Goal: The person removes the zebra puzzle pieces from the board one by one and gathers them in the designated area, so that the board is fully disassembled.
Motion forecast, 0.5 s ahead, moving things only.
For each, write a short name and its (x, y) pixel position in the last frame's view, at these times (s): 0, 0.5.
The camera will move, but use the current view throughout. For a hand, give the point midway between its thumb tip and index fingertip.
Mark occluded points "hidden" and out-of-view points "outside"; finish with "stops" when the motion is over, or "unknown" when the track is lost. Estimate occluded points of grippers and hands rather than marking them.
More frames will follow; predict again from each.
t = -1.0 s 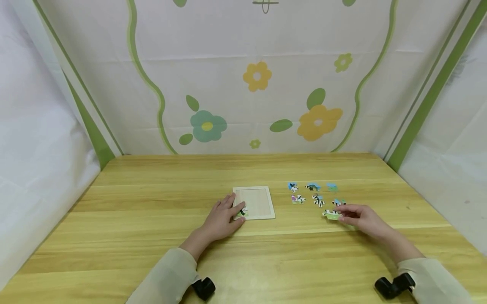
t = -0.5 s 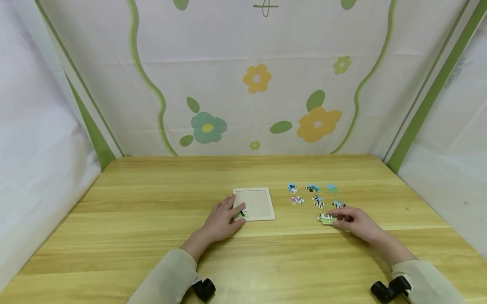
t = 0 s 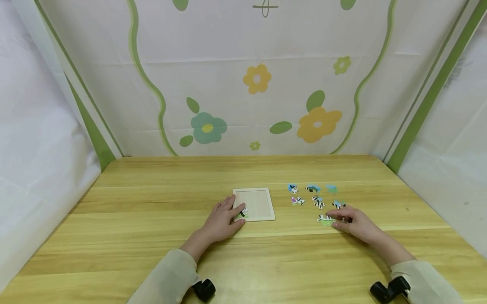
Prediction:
right hand: (331, 221) (327, 208)

